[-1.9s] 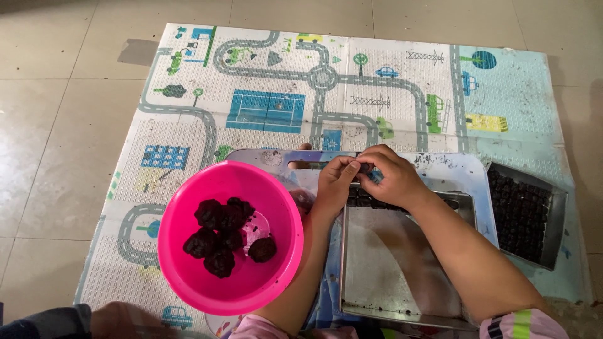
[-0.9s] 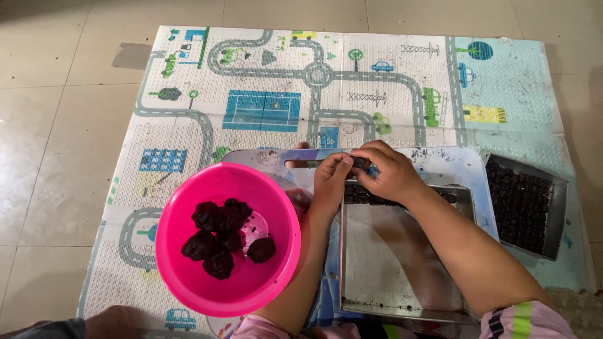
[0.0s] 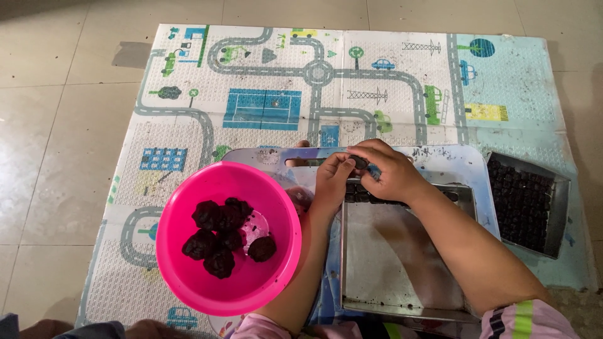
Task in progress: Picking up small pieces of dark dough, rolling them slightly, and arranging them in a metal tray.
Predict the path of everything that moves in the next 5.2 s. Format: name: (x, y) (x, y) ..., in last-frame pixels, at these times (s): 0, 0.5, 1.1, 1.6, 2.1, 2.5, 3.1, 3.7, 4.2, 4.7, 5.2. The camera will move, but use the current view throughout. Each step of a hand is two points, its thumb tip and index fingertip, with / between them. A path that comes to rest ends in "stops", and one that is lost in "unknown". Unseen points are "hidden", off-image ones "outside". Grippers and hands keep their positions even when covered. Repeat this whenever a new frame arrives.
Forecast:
right hand: (363, 168)/(349, 149) (359, 170)/(352, 152) stops

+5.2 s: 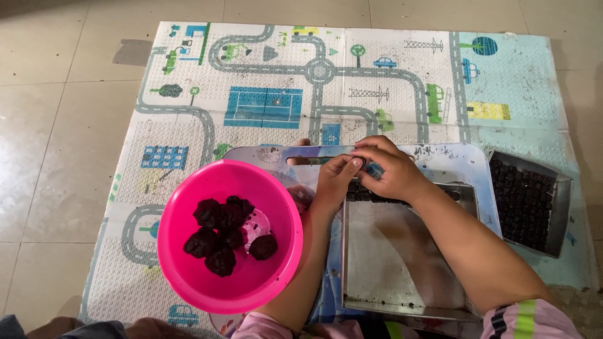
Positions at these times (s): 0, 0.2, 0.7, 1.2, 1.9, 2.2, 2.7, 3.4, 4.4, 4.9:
left hand: (354, 158)/(361, 167) (356, 158)/(363, 168) (361, 160)/(363, 175) (356, 157)/(361, 161) (348, 157)/(350, 143) (351, 159)/(354, 149) (351, 160)/(354, 153) (355, 159)/(353, 142) (361, 164)/(355, 144) (360, 163)/(357, 149)
right hand: (356, 169)/(353, 152) (357, 166)/(357, 147) (356, 169)/(351, 156) (362, 162)/(354, 149) (363, 153)/(359, 140) (364, 155)/(361, 146) stops

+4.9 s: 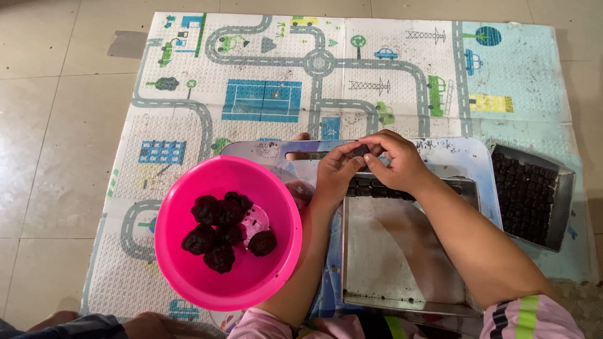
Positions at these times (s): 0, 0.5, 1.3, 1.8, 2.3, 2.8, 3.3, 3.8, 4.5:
left hand: (362, 158)/(358, 143) (355, 153)/(354, 141) (355, 151)/(352, 141) (353, 152)/(349, 138) (356, 151)/(362, 153) (362, 154)/(363, 157) (345, 150)/(356, 154) (349, 150)/(355, 148) (352, 152)/(353, 148)
right hand: (367, 153)/(362, 141) (361, 157)/(357, 139) (362, 154)/(356, 136) (359, 154)/(357, 141) (356, 156)/(354, 147) stops

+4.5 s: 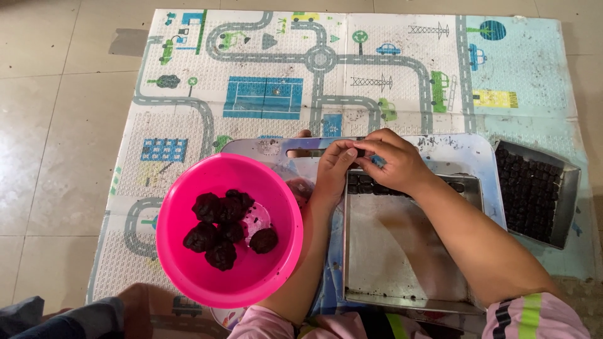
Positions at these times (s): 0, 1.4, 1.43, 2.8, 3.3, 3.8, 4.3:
left hand: (352, 149)/(353, 145) (351, 150)/(351, 147) (351, 150)/(352, 147) (354, 149)/(360, 156) (354, 151)/(361, 156) (359, 151)/(359, 163) (362, 150)/(361, 162)

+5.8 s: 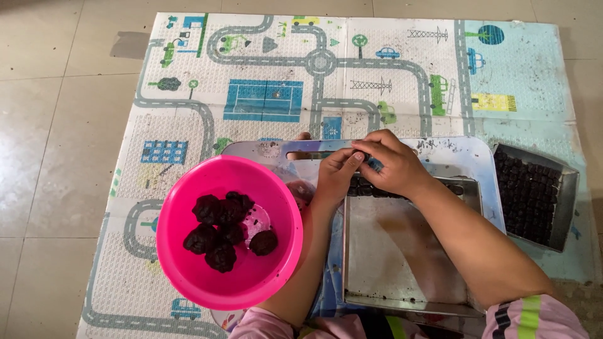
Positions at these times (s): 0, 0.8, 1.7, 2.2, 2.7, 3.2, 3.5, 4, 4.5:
small dark dough piece: (362, 156) (416, 182) (438, 198) stops
left hand: (355, 153)/(364, 154) (356, 149)/(362, 140) (360, 147)/(365, 137) (360, 149)/(367, 142) (366, 143)/(370, 136) stops
right hand: (356, 159)/(353, 144) (413, 192)/(409, 172) (434, 198)/(438, 186) (432, 200)/(437, 188) (313, 221)/(307, 211) (273, 243)/(278, 236) (275, 235)/(278, 234) (264, 248)/(261, 234) (261, 235)/(261, 234)

